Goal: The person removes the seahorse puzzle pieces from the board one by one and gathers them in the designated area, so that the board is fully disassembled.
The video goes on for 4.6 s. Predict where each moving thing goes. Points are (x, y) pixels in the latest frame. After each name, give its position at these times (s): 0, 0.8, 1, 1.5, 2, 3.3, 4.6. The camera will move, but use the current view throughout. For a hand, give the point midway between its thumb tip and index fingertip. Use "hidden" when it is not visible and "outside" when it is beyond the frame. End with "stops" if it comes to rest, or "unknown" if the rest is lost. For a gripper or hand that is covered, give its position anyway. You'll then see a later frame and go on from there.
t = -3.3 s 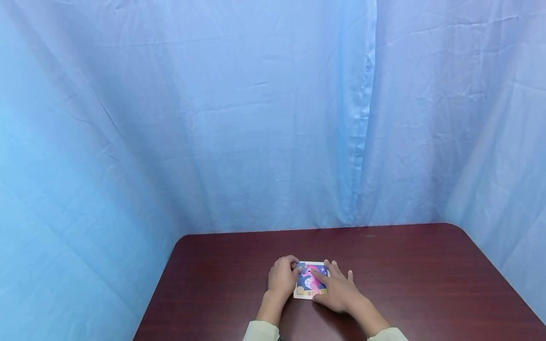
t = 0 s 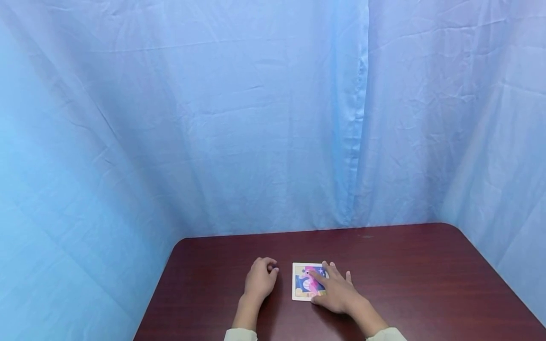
blue and white edge puzzle piece: (300, 281) (300, 281) (300, 281) (301, 281) (301, 282) (300, 281) (285, 282)
left hand: (281, 264) (302, 275) (304, 277) (304, 278) (304, 279) (301, 276) (288, 274)

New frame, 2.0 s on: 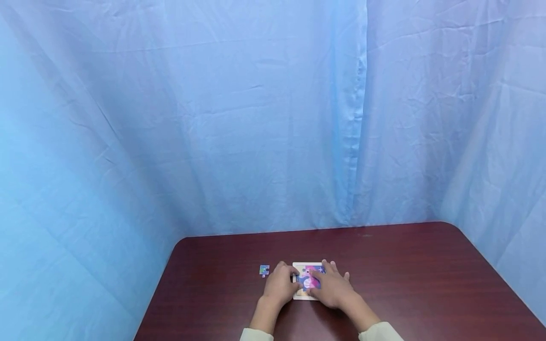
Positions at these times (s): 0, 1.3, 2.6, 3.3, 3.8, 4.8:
blue and white edge puzzle piece: (301, 280) (300, 280) (285, 280) (275, 281) (267, 281) (264, 283)
left hand: (304, 277) (301, 275) (287, 272) (277, 271) (269, 274) (265, 275)

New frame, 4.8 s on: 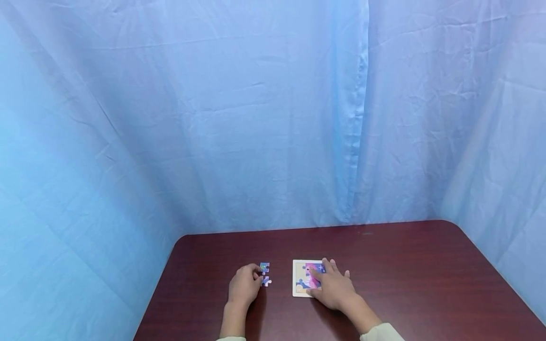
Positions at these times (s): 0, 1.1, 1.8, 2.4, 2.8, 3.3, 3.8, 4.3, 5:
left hand: (266, 272) (283, 271) (300, 279) (306, 280) stops

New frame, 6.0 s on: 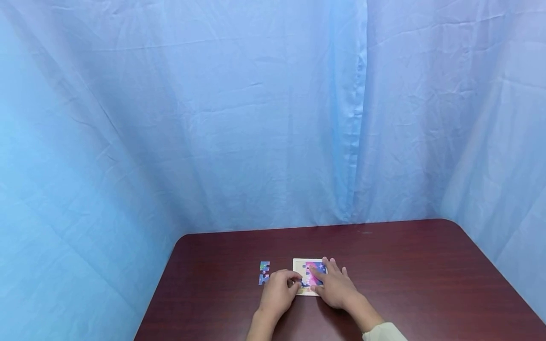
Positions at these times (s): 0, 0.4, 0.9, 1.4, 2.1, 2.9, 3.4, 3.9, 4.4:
blue and peach corner puzzle piece: (301, 286) (293, 288) (285, 289) (278, 290) (267, 294) stops
left hand: (304, 279) (298, 279) (290, 280) (283, 281) (272, 282) (268, 284) (267, 284) (270, 283) (283, 283)

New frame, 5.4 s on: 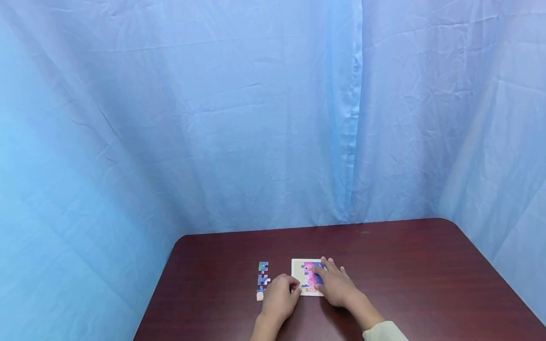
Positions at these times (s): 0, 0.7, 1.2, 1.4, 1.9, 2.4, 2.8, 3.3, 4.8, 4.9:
pink edge puzzle piece: (310, 288) (310, 288) (311, 288) (312, 289) (312, 288) (312, 288) (309, 288) (307, 287) (290, 290) (288, 291)
left hand: (303, 285) (310, 285) (309, 287) (310, 286) (310, 287) (311, 286) (310, 285) (307, 284) (290, 289) (289, 289)

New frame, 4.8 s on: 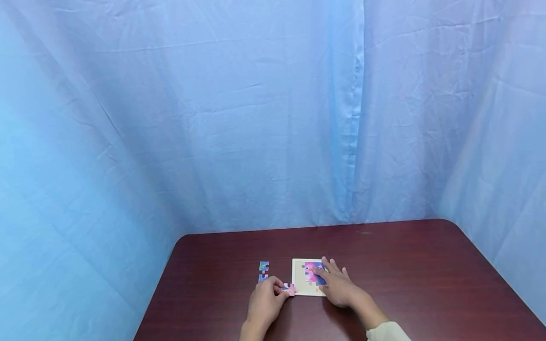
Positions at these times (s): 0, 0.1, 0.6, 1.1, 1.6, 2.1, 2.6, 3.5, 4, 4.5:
pink edge puzzle piece: (290, 290) (288, 291) (281, 293) (277, 295) stops
left hand: (291, 289) (290, 289) (282, 293) (277, 295) (275, 296) (276, 296) (283, 293) (301, 286) (310, 283) (313, 278)

